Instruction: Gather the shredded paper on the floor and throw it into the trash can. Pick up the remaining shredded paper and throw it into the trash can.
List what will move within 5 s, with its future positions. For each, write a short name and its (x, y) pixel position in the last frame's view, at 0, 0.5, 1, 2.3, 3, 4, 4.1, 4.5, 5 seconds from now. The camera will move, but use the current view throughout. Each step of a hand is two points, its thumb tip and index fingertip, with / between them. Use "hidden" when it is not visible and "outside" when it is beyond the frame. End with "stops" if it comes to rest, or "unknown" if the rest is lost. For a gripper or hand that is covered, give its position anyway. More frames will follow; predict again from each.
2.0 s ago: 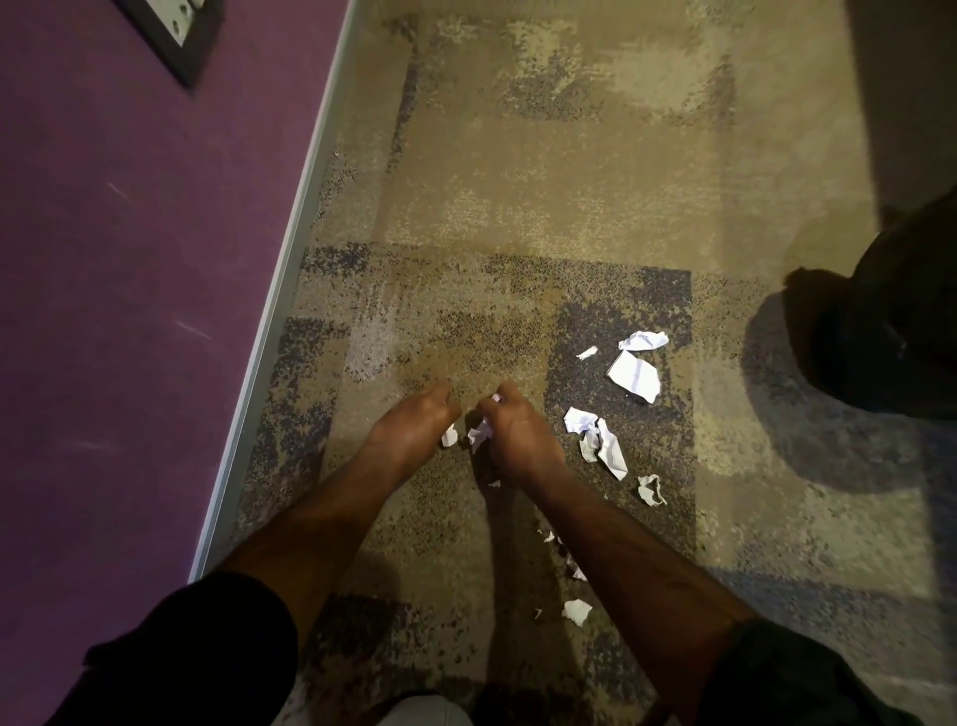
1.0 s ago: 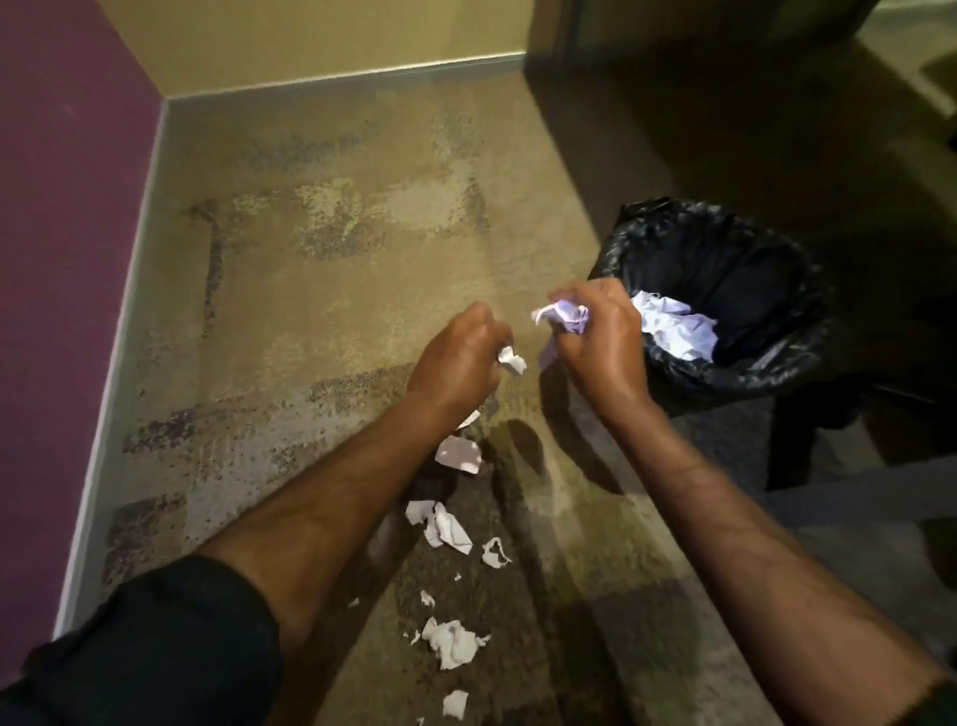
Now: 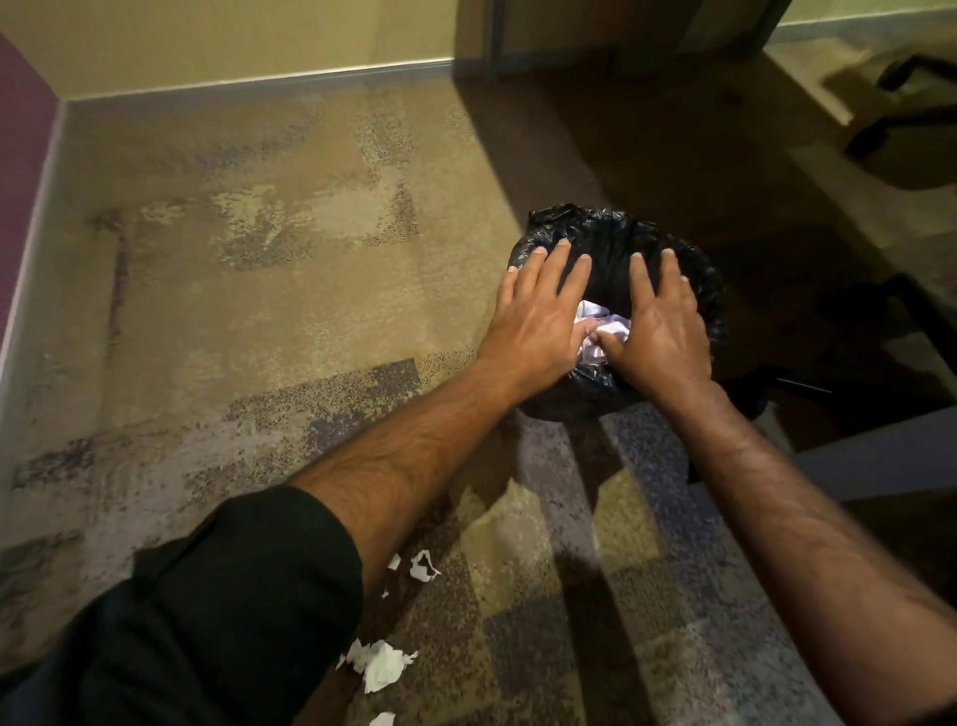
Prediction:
clump of shredded paper: (380, 663) (380, 663) (380, 663) (327, 616) (363, 603) (346, 659) (351, 674) (325, 698) (355, 640)
small white paper scrap: hidden hidden hidden (276, 550) (275, 548) (334, 601) hidden hidden hidden
left hand: (591, 323)/(572, 257) (462, 377)/(416, 318) (353, 508)/(303, 452) (276, 626)/(214, 587) (271, 584)/(277, 556) (330, 619)/(330, 607) (323, 628)/(329, 614) (305, 622)/(320, 613) (311, 611)/(324, 602)
right hand: (594, 334)/(641, 259) (471, 374)/(492, 295) (386, 558)/(397, 498) (333, 655)/(320, 602) (364, 616)/(355, 602) outside/(320, 677) outside/(314, 685) (317, 719)/(324, 700) (369, 656)/(356, 640)

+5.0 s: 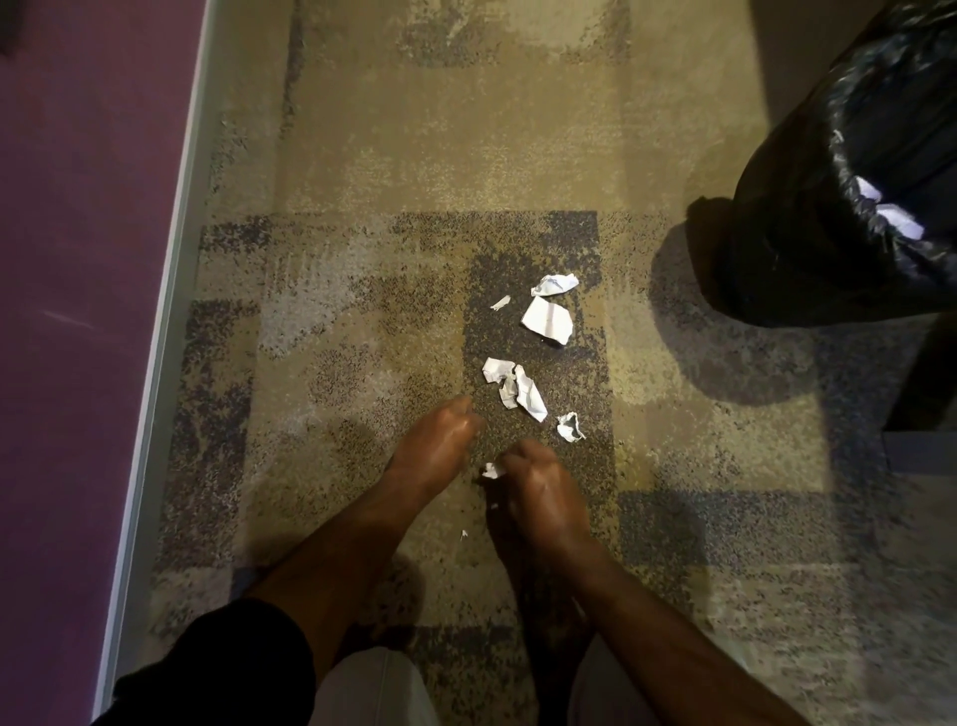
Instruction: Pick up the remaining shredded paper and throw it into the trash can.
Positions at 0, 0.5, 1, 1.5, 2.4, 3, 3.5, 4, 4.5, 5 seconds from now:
clump of shredded paper: (492, 472) (705, 209) outside hidden hidden hidden hidden hidden hidden hidden
curled paper scrap: (570, 427) (570, 427) (570, 427) (570, 427) (570, 427) (570, 427) (570, 427) (565, 425) (558, 361) hidden
crumpled paper piece: (499, 374) (499, 374) (499, 374) (499, 374) (499, 374) (499, 374) (499, 374) (498, 367) (515, 361) (512, 313)
left hand: (460, 434)/(473, 430) (635, 229)/(642, 229) outside (842, 169)/(856, 62) (522, 336)/(505, 271) (499, 347)/(482, 281) (513, 360)/(490, 294) (546, 411)/(509, 367) (512, 365)/(515, 353) (508, 340)/(500, 292)
right hand: (512, 487)/(504, 470) (729, 226)/(712, 213) outside (896, 138)/outside (523, 451)/(519, 425) (467, 530)/(470, 537) (479, 512)/(477, 512) (565, 434)/(572, 425) (571, 359)/(564, 354) (546, 302)/(561, 267)

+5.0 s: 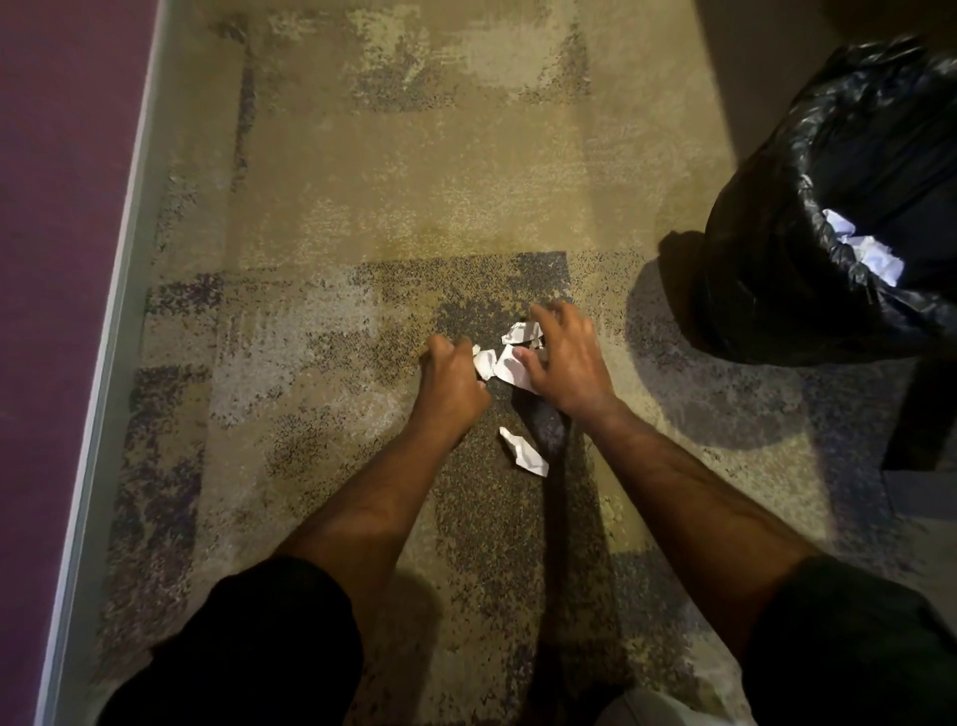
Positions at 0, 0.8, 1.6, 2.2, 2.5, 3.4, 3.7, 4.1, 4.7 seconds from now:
crumpled paper piece: (483, 362) (510, 423) hidden hidden hidden hidden hidden hidden hidden
long folded paper piece: (523, 452) (525, 467) (621, 341) outside hidden hidden hidden hidden hidden
square striped paper piece: (514, 368) hidden (689, 270) (956, 181) (935, 206) (885, 265) stops
tiny paper fleck: hidden hidden hidden hidden hidden (557, 404) (557, 404) (551, 406) (584, 382)
left hand: (480, 392)/(469, 342) (508, 455)/(517, 427) (595, 331)/(607, 322) (929, 173)/(943, 149) (946, 207)/(921, 130) (552, 292)/(534, 242) (550, 353)/(553, 342) (549, 354)/(553, 352) (566, 328)/(569, 330)
right hand: (518, 352)/(532, 312) (534, 450)/(527, 423) (731, 237)/(718, 215) outside (947, 216)/outside (616, 307)/(637, 243) (574, 403)/(567, 392) (553, 409)/(549, 400) (586, 385)/(585, 382)

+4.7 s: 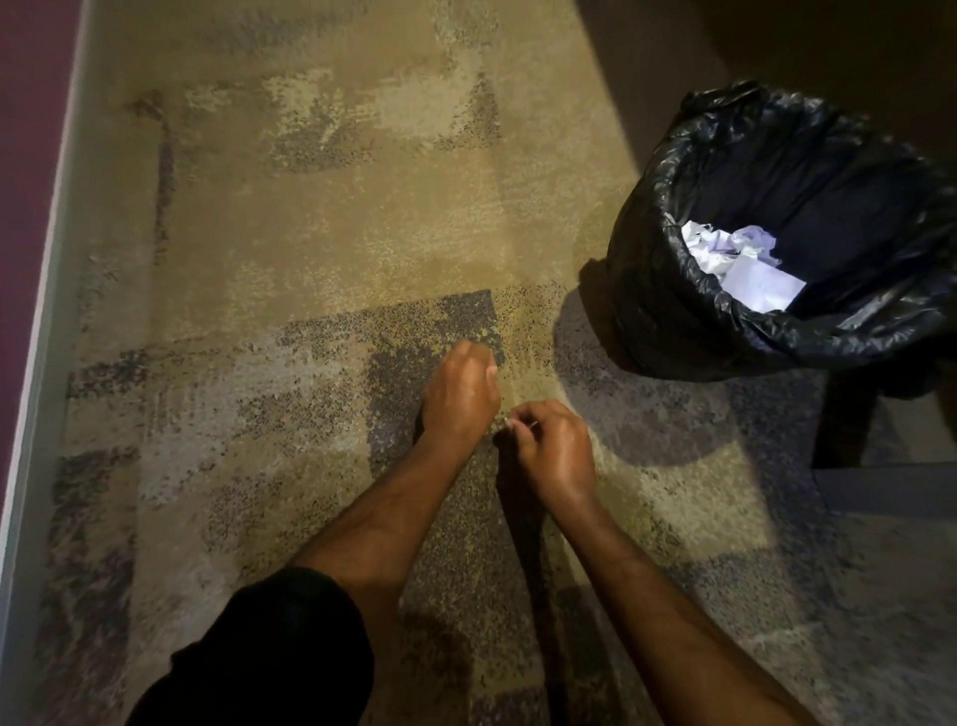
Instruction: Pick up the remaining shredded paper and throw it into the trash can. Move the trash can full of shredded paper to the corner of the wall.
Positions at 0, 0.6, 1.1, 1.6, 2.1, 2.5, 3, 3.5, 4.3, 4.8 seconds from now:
trash can with black liner: (783, 237) (783, 237) (783, 237) (783, 237) (783, 237) (783, 237) (783, 245) (740, 172) outside outside
tiny paper fleck: (507, 422) (705, 193) hidden hidden hidden hidden hidden hidden hidden hidden
left hand: (488, 368)/(491, 370) (650, 182)/(648, 186) (713, 181)/(738, 153) (686, 199)/(682, 157) (670, 212)/(631, 168) (751, 158)/(678, 132) (710, 170)/(657, 175) (604, 97)/(584, 114) outside outside
right hand: (513, 422)/(513, 419) (714, 197)/(709, 195) (849, 182)/(838, 172) (866, 153)/(863, 138) (841, 185)/(842, 174) outside (954, 218)/outside (920, 96)/(917, 109) outside outside

